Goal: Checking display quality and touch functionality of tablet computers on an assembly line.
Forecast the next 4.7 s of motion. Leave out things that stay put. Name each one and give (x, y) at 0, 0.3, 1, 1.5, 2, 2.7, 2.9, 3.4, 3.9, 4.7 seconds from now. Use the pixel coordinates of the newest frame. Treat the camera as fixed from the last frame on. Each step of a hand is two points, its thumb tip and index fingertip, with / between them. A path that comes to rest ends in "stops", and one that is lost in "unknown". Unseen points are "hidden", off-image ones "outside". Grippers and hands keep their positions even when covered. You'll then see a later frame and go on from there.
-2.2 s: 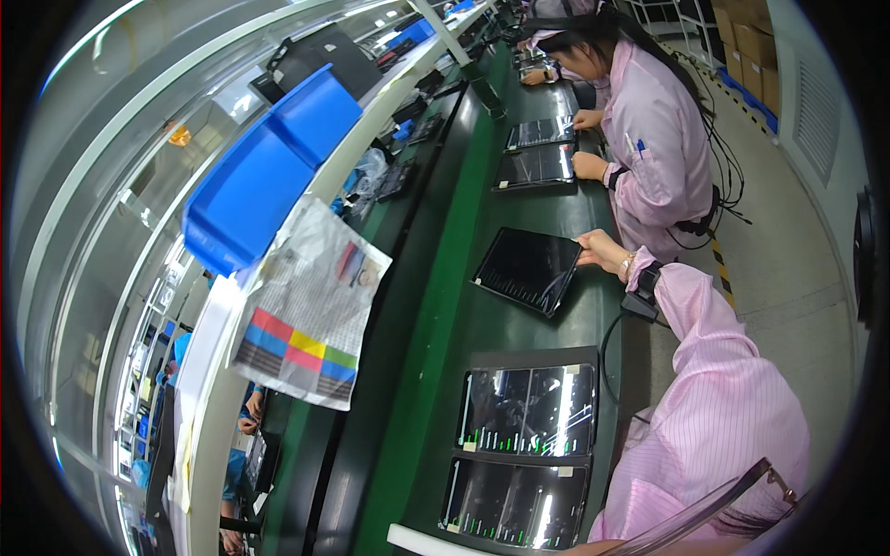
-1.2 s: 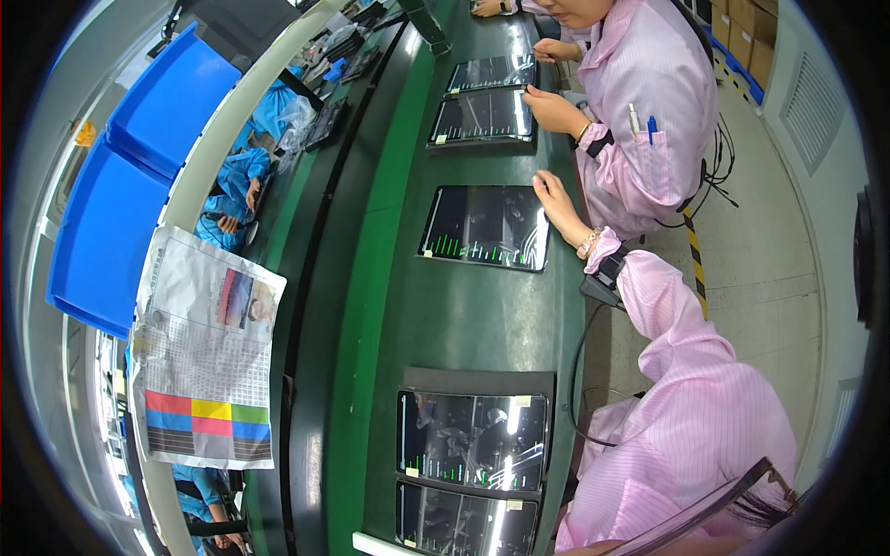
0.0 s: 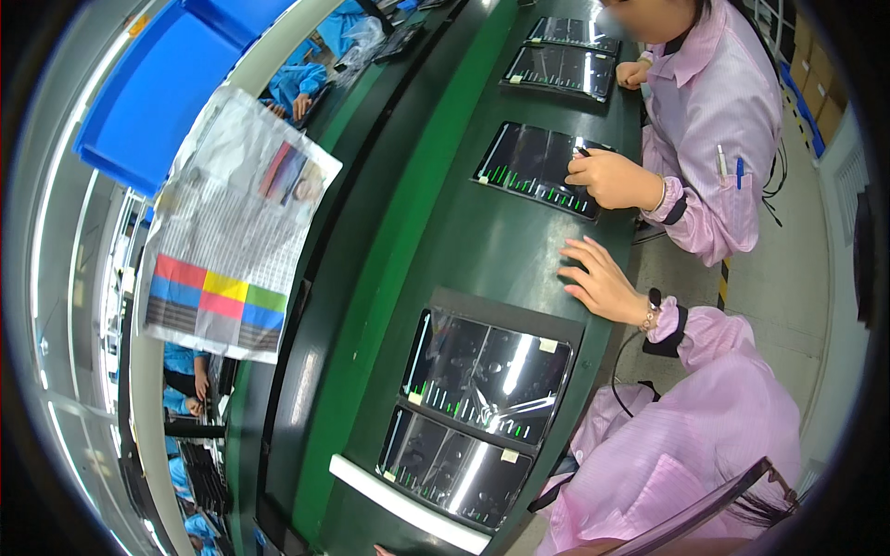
black tablet computer: (453, 467) (453, 467) (453, 467) (453, 467) (453, 467) (453, 467) (453, 467) (453, 467) (440, 479) (453, 453)
left hand: (369, 508)/(348, 502) (378, 520)/(357, 514) (399, 555)/(391, 544) (438, 510)/(401, 504) (435, 497)/(404, 490) (448, 518)/(415, 508) (458, 525)/(429, 516) (444, 531)/(435, 518) (432, 529)/(434, 512) (434, 505)/(428, 479)
right hand: (569, 295)/(567, 277) (573, 308)/(570, 292) (580, 298)/(573, 284) (526, 381)/(512, 359) (514, 401)/(495, 376) (471, 419)/(445, 379) (483, 451)/(463, 412) (502, 471)/(489, 437) (486, 463)/(474, 437) (417, 401)/(396, 388)

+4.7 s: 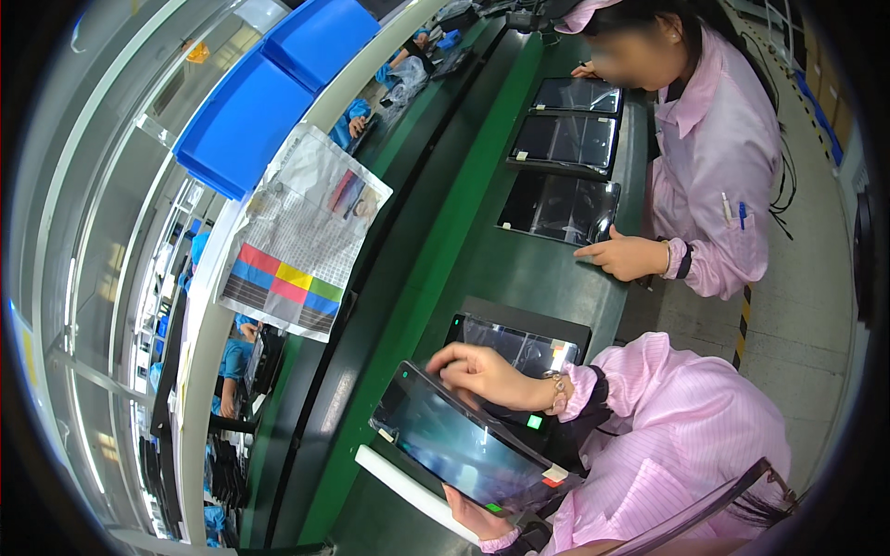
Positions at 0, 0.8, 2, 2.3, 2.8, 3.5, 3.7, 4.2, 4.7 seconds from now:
black tablet computer: (470, 442) (365, 354) (343, 309) (345, 310) (375, 343) (390, 354) (393, 355) (395, 355) (400, 356)
left hand: (448, 492)/(445, 469) (363, 451)/(364, 420) (390, 392)/(396, 390) (391, 395)/(400, 392) (372, 405)/(384, 404) (358, 419)/(393, 428) (359, 425)/(391, 437) (363, 421)/(394, 427) (380, 433)/(397, 421)
right hand: (442, 384)/(426, 373) (413, 297)/(392, 327) (362, 247)/(351, 272) (363, 251)/(352, 275) (400, 275)/(389, 302) (441, 292)/(427, 316) (443, 292)/(427, 316) (446, 292)/(431, 316) (453, 296)/(434, 316)

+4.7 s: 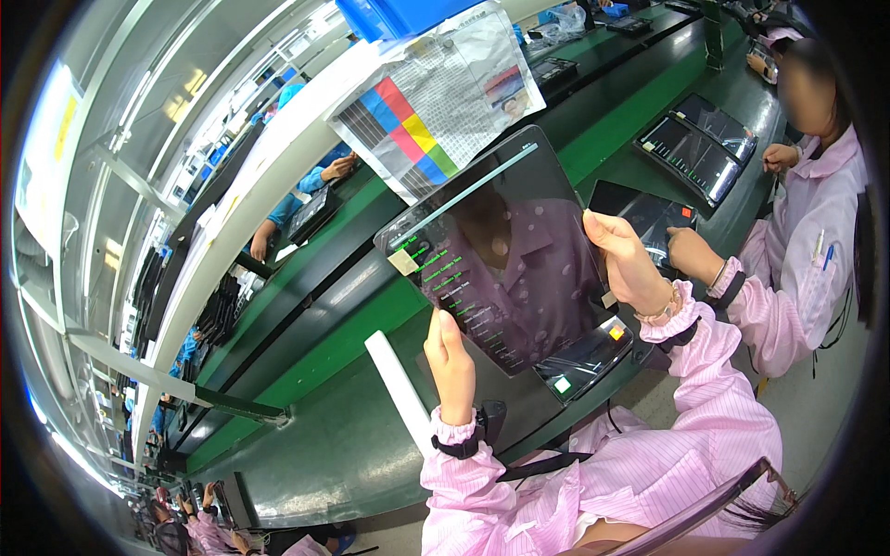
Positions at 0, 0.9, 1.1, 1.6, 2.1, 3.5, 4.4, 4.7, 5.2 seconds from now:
black tablet computer: (498, 252) (484, 250) (483, 251) (482, 245) (481, 245) (471, 372) (478, 385) stops
left hand: (442, 319)/(460, 315) (508, 380)/(510, 376) (510, 382)/(510, 379) (508, 381)/(508, 379) (507, 379)/(507, 379) (407, 389)/(420, 373) (376, 418)/(386, 399) (411, 450)/(404, 434) (425, 448)/(416, 433)
right hand: (589, 218)/(558, 228) (595, 219)/(559, 230) (596, 220)/(556, 229) (595, 213)/(557, 229) (597, 212)/(559, 229) (525, 321)/(508, 310) (679, 304)/(672, 297) (688, 298)/(703, 266) (683, 283)/(700, 253)

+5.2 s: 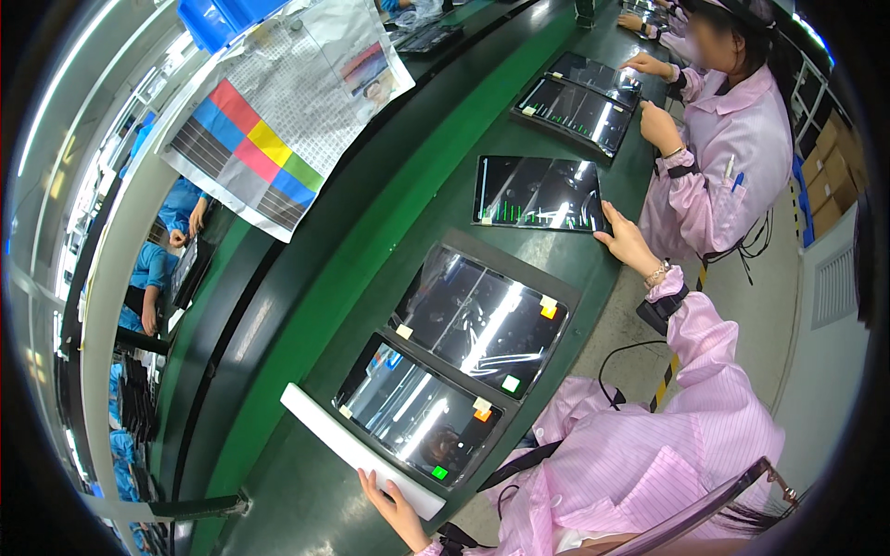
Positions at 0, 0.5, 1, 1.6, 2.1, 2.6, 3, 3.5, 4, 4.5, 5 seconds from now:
black tablet computer: (538, 193) (495, 196) (496, 196) (450, 192) (399, 193) (368, 204) (334, 253) stops
white foam strip: (359, 453) (359, 453) (359, 453) (359, 453) (359, 453) (343, 454) (344, 457) (346, 462) (434, 370) (439, 364) (439, 364)
left hand: (392, 490)/(375, 478) (393, 489)/(374, 478) (395, 488)/(375, 478) (395, 487)/(375, 476) (397, 485)/(376, 475) (403, 482)/(376, 473) (409, 481)/(377, 471) (415, 485)/(371, 478) (510, 402)/(472, 380) (454, 486)/(412, 490) (477, 484)/(461, 489)
right hand: (597, 239)/(607, 205) (562, 253)/(565, 217) (560, 245)/(566, 206) (511, 231)/(525, 206) (450, 224)/(462, 209) (426, 222)/(423, 215) (453, 258)/(439, 246) (520, 319)/(496, 301) (552, 305)/(536, 285) (537, 276)/(528, 266) (516, 279)/(529, 276)

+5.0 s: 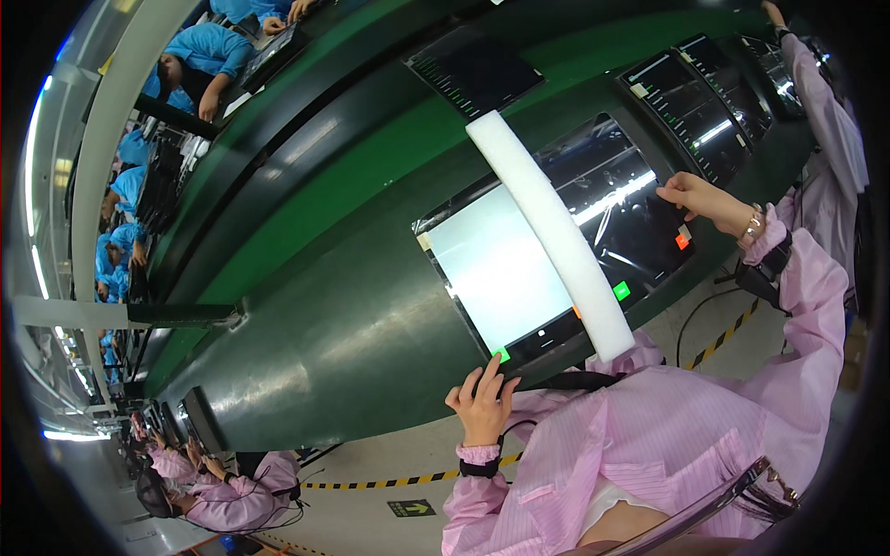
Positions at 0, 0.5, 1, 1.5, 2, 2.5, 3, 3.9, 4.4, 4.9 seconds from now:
black tablet computer: (613, 213) (615, 212) (621, 204) (661, 181) (588, 155) (586, 170) (562, 82) outside outside (602, 68)
left hand: (514, 382)/(500, 381) (517, 381)/(487, 371) (504, 375)/(472, 363) (513, 373)/(479, 351) (533, 316)/(557, 262) (500, 301)/(518, 258) (511, 235)/(529, 183) (557, 108)/(517, 45) (559, 115)/(513, 50) (563, 135)/(546, 99)
right hand: (663, 193)/(668, 199) (672, 179)/(668, 203) (675, 186)/(659, 186) (720, 186)/(705, 177) (718, 209)/(691, 183) (726, 54)/(720, 2) (694, 70)/(657, 84) outside outside (709, 67)/(671, 70)

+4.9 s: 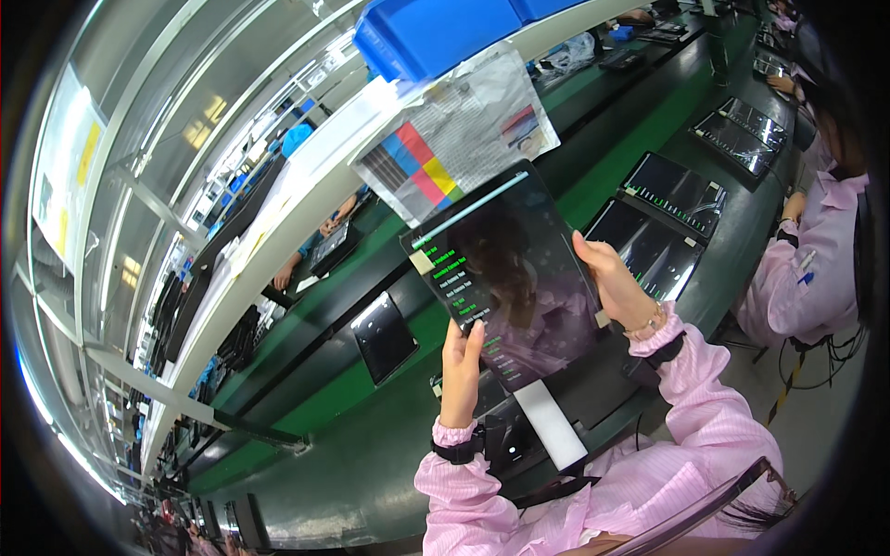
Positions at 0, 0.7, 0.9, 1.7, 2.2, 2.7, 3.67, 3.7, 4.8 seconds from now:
black tablet computer: (506, 275) (522, 303) (524, 295) (513, 303) stops
left hand: (480, 329)/(476, 307) (493, 362)/(485, 334) (536, 411)/(525, 385) (536, 427)/(532, 423) (537, 428)/(528, 419) (530, 429)/(522, 425) (536, 431)/(521, 419) stops
right hand: (579, 237)/(552, 255) (612, 271)/(581, 287) (633, 268)/(598, 285) (620, 276)/(592, 307) (624, 276)/(588, 299) stops

